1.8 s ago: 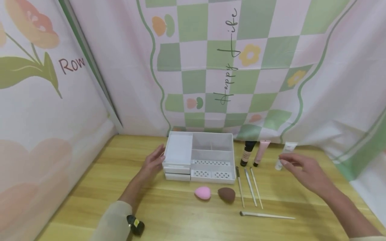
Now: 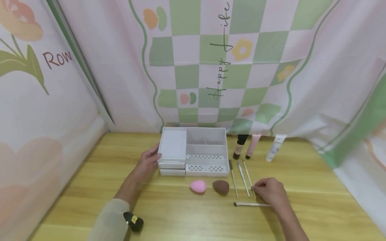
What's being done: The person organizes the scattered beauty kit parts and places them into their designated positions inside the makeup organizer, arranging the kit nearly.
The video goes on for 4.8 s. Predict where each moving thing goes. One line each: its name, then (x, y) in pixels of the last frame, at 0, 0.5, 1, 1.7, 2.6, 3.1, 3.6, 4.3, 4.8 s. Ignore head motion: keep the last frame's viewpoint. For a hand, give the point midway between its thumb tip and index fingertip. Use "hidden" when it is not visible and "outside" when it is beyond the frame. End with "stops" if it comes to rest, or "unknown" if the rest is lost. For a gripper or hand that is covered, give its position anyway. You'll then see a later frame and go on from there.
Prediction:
thin white makeup brush: (249, 179) (252, 180) (252, 180) (255, 177) (234, 161) (221, 153) (201, 150) (180, 142) (174, 142)
right hand: (261, 189) (263, 191) (262, 191) (264, 185) (242, 170) (228, 162) (209, 158) (188, 148) (182, 148)

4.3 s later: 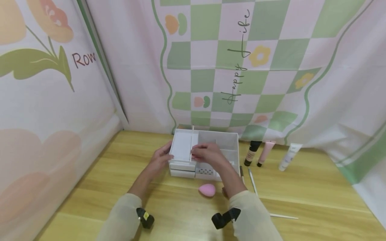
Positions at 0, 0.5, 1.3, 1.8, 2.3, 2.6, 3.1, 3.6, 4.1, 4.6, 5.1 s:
thin white makeup brush: (192, 144) (186, 143) (183, 146) stops
right hand: (200, 151) (193, 150) (190, 152) (190, 153) (191, 153) (191, 154) (191, 152) (200, 149) (222, 152) (250, 162) (264, 175)

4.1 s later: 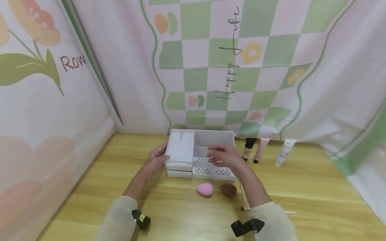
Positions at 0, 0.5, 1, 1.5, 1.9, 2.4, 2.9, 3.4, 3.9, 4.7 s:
right hand: (218, 151) (246, 160) (260, 172) (262, 182) (260, 189) (261, 189) (261, 190) (261, 190) (262, 187) (260, 180)

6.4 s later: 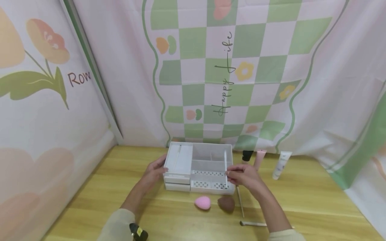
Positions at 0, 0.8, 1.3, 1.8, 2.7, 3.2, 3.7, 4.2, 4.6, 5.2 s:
thicker white makeup brush: (226, 169) (212, 168) (200, 165) (194, 161) (184, 159) (183, 159) (183, 159) (178, 160) stops
right hand: (234, 173) (220, 171) (209, 166) (203, 164) (191, 162) (191, 162) (191, 163) (192, 163) (192, 162) (199, 164)

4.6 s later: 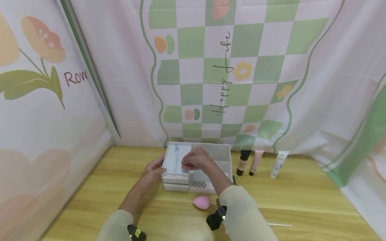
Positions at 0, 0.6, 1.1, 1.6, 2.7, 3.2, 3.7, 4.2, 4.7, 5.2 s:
slim brush with long dark tip: (235, 180) (235, 180) (235, 180) (235, 180) (235, 180) (237, 196) (238, 196) (238, 197) (239, 195) (240, 191)
right hand: (190, 162) (197, 164) (218, 167) (238, 177) (249, 197) (246, 200) (246, 200) (247, 202) (247, 200) (248, 194)

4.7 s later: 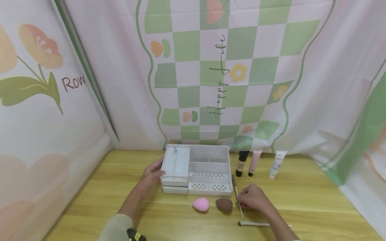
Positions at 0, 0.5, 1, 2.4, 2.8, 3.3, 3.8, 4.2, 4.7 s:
slim brush with long dark tip: (238, 196) (238, 192) (237, 186) (221, 173) (214, 170) (205, 166) (198, 162) (193, 162) (188, 161)
right hand: (246, 201) (247, 195) (246, 190) (228, 177) (222, 173) (213, 168) (206, 165) (202, 164) (197, 163)

